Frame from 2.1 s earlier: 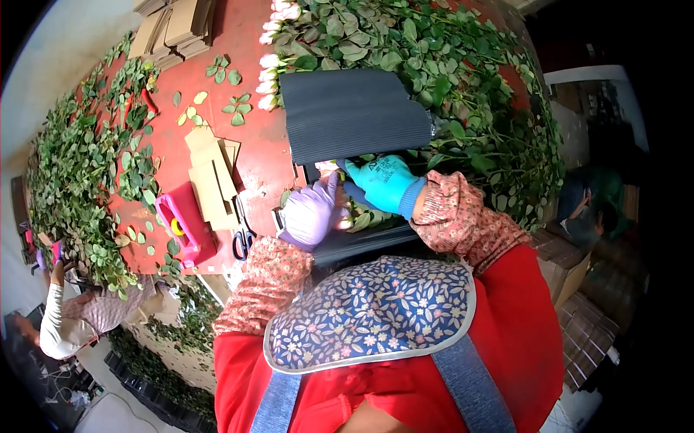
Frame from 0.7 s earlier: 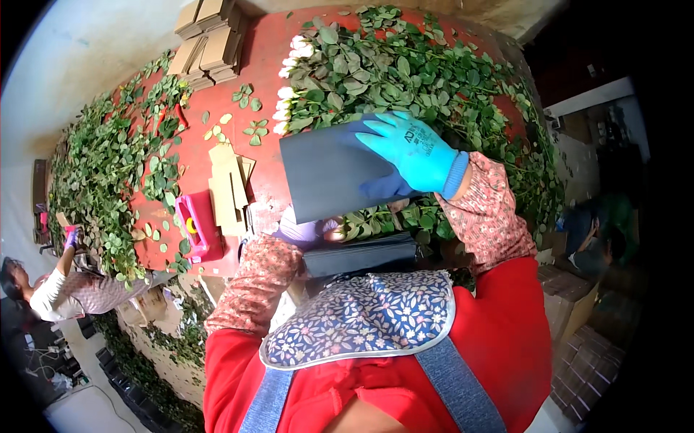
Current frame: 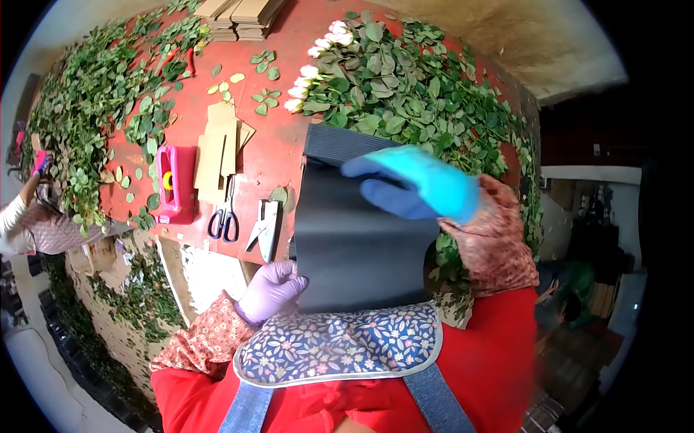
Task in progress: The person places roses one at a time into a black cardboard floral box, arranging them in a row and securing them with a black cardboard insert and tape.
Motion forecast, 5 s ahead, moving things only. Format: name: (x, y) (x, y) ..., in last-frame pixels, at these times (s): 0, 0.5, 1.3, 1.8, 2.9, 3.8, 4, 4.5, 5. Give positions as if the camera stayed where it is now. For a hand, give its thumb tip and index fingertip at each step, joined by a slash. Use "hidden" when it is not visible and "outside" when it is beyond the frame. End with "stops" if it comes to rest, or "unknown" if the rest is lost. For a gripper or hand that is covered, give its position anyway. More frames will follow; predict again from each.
black corrugated wrapping sheet: (358, 238) (346, 250) (359, 250) (352, 253) (362, 262) (360, 266) (353, 268) (341, 262) (372, 226)
brown cardboard insert: (210, 162) (210, 162) (210, 162) (210, 162) (336, 211) (337, 212) (333, 211) (334, 206) (351, 192)
left hand: (304, 282)/(302, 284) (298, 292)/(308, 283) (338, 232)/(339, 230) (329, 236)/(336, 240) (338, 210)/(331, 213) (330, 229)/(315, 223) (321, 232)/(312, 224) (309, 224)/(303, 218) (278, 273)/(276, 274)
right hand: (366, 191)/(356, 168) (349, 220)/(338, 195) (339, 210)/(333, 182) (355, 234)/(343, 215) (361, 239)/(344, 218) (351, 233)/(338, 193) (348, 233)/(337, 195) (345, 228)/(335, 192) (383, 209)/(374, 176)

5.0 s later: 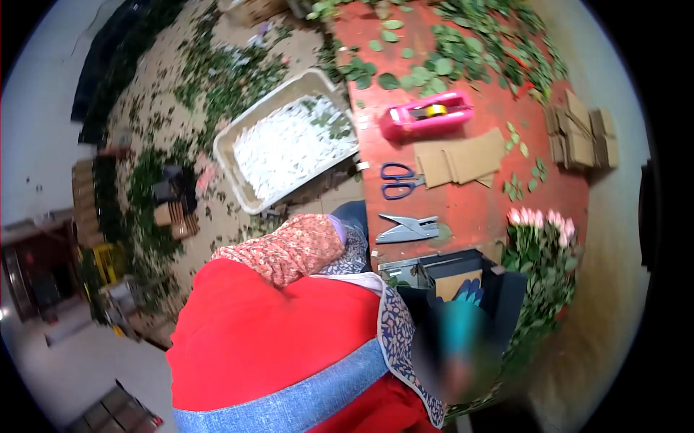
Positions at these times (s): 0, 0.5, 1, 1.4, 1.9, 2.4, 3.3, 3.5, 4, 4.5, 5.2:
black corrugated wrapping sheet: (425, 309) (416, 314) (408, 310) (407, 308) (414, 320) (433, 315) (435, 333) stops
brown cardboard insert: (455, 286) (447, 282) (447, 282) (446, 280) (453, 289) (453, 278) (440, 290) (441, 294) (438, 302) (442, 306) (458, 320)
left hand: (345, 236)/(340, 232) (336, 232)/(334, 224) (431, 272)/(438, 269) (434, 272)/(436, 268) (432, 275)/(472, 269) (431, 272)/(462, 271) (422, 281)/(449, 278) (435, 278)/(450, 281) (428, 289)/(451, 288) (444, 289)/(453, 289) (311, 263)/(304, 261)
right hand: (446, 314)/(473, 299) (437, 302)/(468, 285) (430, 296)/(459, 277) (429, 295)/(457, 276) (440, 295)/(461, 284) (415, 308)/(429, 293) (526, 290)/(533, 292) (526, 293)/(531, 293) (524, 300)/(527, 301) (487, 366)/(492, 350) (443, 348)/(459, 326)

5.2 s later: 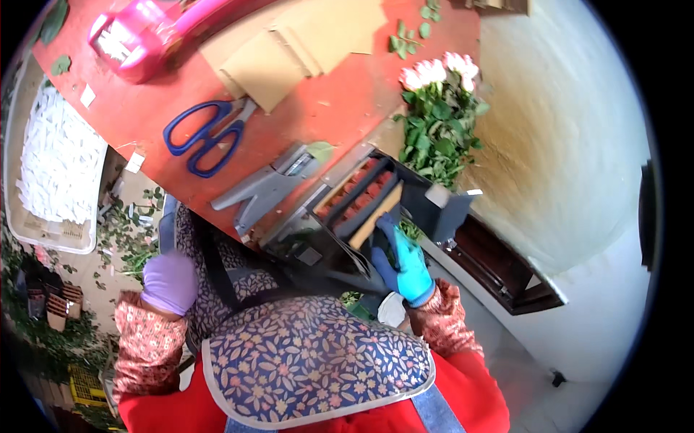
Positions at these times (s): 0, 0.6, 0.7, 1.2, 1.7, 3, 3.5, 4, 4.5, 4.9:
brown cardboard insert: (376, 215) hidden hidden hidden (385, 209) (399, 219) (415, 225) (426, 225) (427, 228) (434, 231)
single pink rose: hidden hidden hidden hidden hidden (441, 110) (568, 195) (386, 255) (352, 239) (360, 235)
left hand: (185, 269)/(179, 271) (199, 258)/(195, 260) (198, 256)/(195, 258) (200, 260)/(196, 261) (338, 235)/(345, 226) (367, 203)/(368, 193) (379, 209)/(378, 196) (379, 210)/(379, 198) (375, 210)/(374, 196) (373, 198)/(383, 200)
right hand: (379, 252)/(382, 224) (394, 253)/(393, 225) (392, 252)/(393, 229) (389, 249)/(390, 224) (375, 235)/(376, 210) (434, 129)/(436, 128) (536, 229)/(549, 222) (407, 277)/(408, 266) (370, 271)/(375, 252) (378, 270)/(382, 251)

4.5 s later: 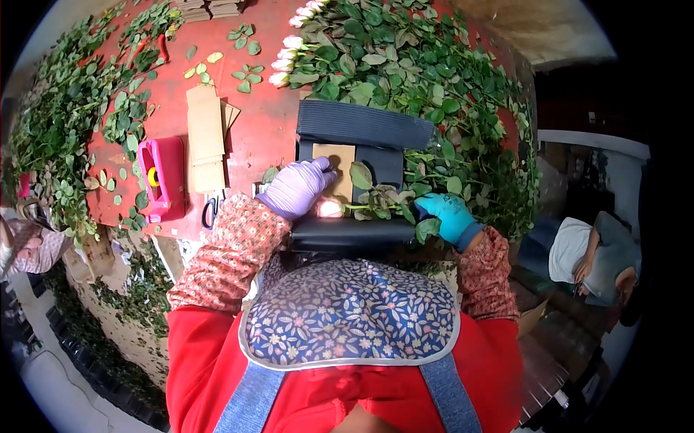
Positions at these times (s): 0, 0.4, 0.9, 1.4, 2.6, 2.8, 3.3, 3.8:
single pink rose: (380, 206) (374, 200) (366, 207) (362, 200) (377, 216) (378, 218) (378, 225) (377, 210)
left hand: (328, 184)/(331, 173) (318, 179)/(338, 170) (325, 211)/(327, 185) (328, 212)/(325, 200) (341, 228)/(335, 215) (342, 231)/(336, 216) (341, 235)/(334, 223) (338, 220)/(330, 208)
right hand: (424, 222)/(417, 201) (422, 217)/(414, 197) (419, 220)/(417, 214) (414, 207)/(407, 192) (386, 84)/(372, 59) (379, 91)/(366, 55) (391, 79)/(378, 59) (448, 77)/(426, 31)

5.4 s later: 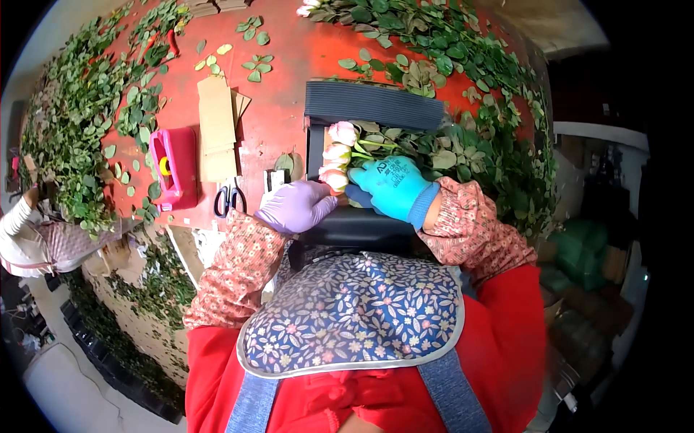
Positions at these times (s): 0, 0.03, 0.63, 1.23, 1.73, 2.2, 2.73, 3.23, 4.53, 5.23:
single pink rose: hidden hidden hidden hidden (357, 209) (371, 211) stops
bunch of pink roses: (401, 154) (402, 153) (402, 159) (400, 161) (397, 161) (397, 160) (399, 162) (399, 167) (402, 167) (399, 173)
left hand: (336, 200)/(329, 201) (337, 200)/(328, 202) (326, 206)/(329, 201) (327, 217)/(337, 206) (318, 215)/(333, 199) (333, 206)/(338, 182) (330, 205)/(335, 189) (332, 187)/(338, 175) (344, 183)/(347, 166) (332, 192)/(345, 173)
right hand: (357, 191)/(362, 183) (359, 193)/(364, 185) (359, 195)/(359, 186) (358, 197)/(353, 181) (359, 188)/(358, 181) (357, 193)/(358, 186) (367, 182)/(366, 175) (365, 189)/(365, 175) (381, 160)/(376, 140) (374, 152)/(365, 135)

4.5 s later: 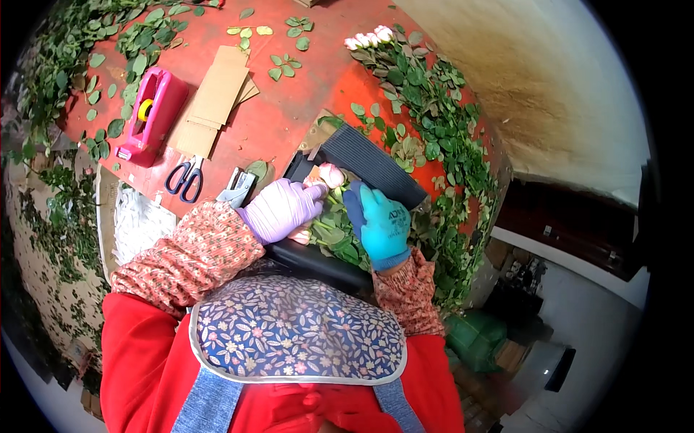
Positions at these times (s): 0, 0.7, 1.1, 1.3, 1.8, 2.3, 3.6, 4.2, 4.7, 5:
bunch of pink roses: (363, 216) (357, 220) (344, 225) (341, 227) (348, 228) (359, 230) (375, 224) (367, 219) stops
left hand: (310, 210)/(320, 197) (296, 213)/(314, 202) (300, 197)/(324, 177) (299, 201)/(325, 183) (303, 199)/(324, 184) (304, 193)/(328, 181) (319, 193)/(337, 185) (269, 192)/(299, 181) (307, 222)/(322, 209) (320, 214)/(324, 201)
right hand: (352, 204)/(355, 185) (341, 193)/(340, 176) (331, 189)/(333, 172) (328, 188)/(329, 169) (337, 192)/(341, 173) (351, 310)/(377, 289) (410, 307)/(400, 289) (349, 234)/(351, 210) (335, 229)/(338, 224) (351, 210)/(356, 190)

